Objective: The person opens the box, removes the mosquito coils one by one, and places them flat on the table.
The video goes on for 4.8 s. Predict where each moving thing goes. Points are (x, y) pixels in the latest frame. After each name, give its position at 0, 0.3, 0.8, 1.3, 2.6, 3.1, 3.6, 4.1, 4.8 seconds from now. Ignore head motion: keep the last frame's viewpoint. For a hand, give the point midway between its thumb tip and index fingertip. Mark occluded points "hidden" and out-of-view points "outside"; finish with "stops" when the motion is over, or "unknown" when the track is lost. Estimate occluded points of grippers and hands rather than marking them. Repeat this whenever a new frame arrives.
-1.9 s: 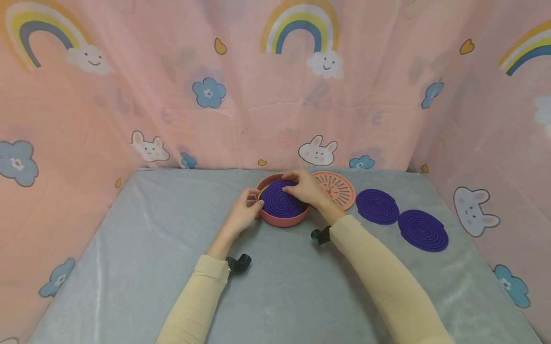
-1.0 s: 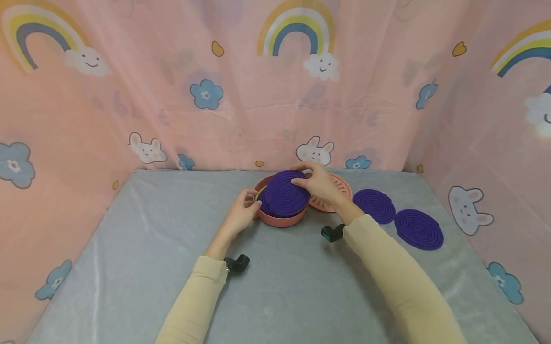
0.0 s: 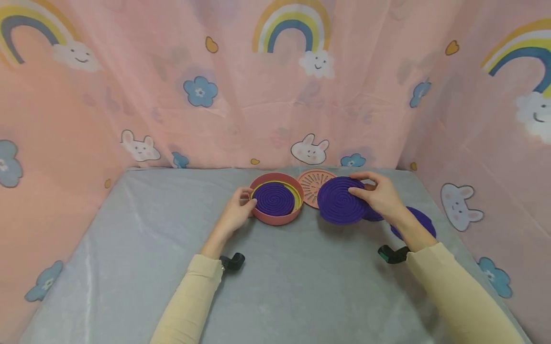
purple mosquito coil: (343, 201) (360, 211) (371, 230) (367, 238) stops
right hand: (356, 182) (374, 193) (384, 211) (379, 221) (350, 193) (322, 188) (310, 190) (306, 193) (305, 194)

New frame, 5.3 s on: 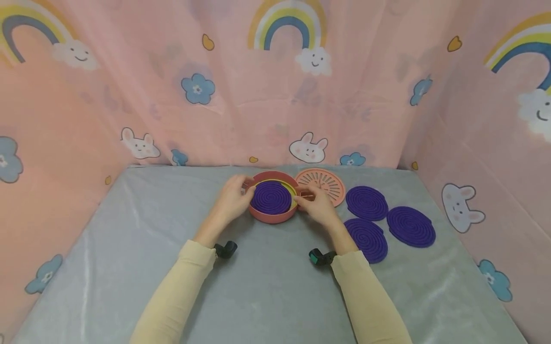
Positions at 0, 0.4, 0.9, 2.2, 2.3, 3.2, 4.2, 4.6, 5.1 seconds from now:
purple mosquito coil: (270, 198) (270, 198) (273, 198) (276, 197) (276, 197) (275, 193) (240, 184) (214, 188) (184, 192)
left hand: (263, 184) (278, 178) (285, 180) (283, 185) (283, 184) (283, 179) (246, 168) (219, 172) (187, 178)

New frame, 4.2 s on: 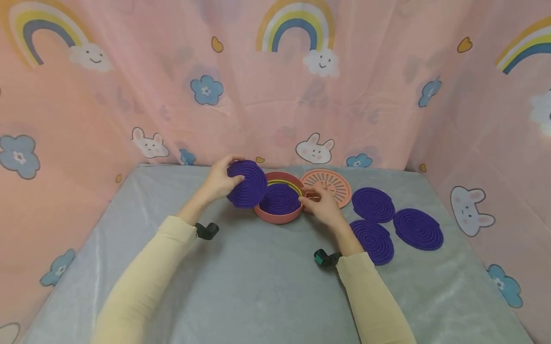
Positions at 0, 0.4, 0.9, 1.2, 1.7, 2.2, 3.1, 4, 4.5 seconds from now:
purple mosquito coil: (246, 183) (222, 188) (192, 191) (180, 195) (174, 200) stops
left hand: (253, 168) (227, 171) (195, 177) (182, 181) (175, 189) (177, 189) (220, 180) (272, 181) (287, 183)

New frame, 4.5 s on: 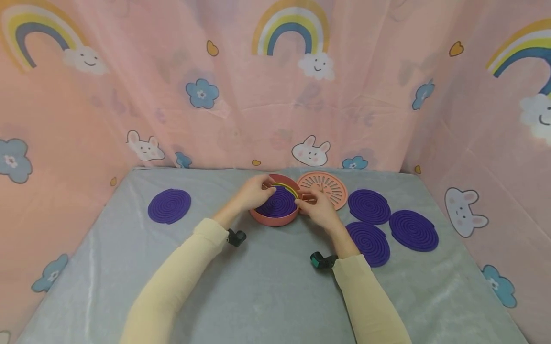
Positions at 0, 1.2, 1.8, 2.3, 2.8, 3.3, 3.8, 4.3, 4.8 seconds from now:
purple mosquito coil: (276, 202) (277, 201) (276, 200) (277, 199) (277, 195) (260, 187) (233, 182) (215, 187) (215, 197)
left hand: (283, 186) (287, 190) (284, 185) (286, 187) (283, 183) (265, 174) (237, 170) (221, 176) (220, 186)

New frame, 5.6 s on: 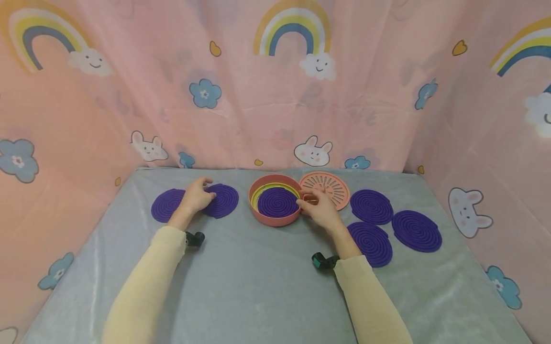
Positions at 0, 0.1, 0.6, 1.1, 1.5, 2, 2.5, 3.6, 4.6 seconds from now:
left hand: (223, 186) (222, 185) (231, 176) (249, 174) (267, 179) (282, 182) (287, 184) stops

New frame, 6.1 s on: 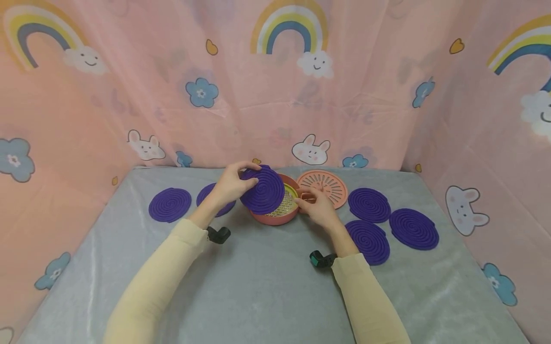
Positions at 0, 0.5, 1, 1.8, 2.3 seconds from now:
purple mosquito coil: (262, 189) (245, 195) (226, 203) (192, 227) (189, 236)
left hand: (267, 175) (251, 180) (231, 188) (197, 211) (194, 218)

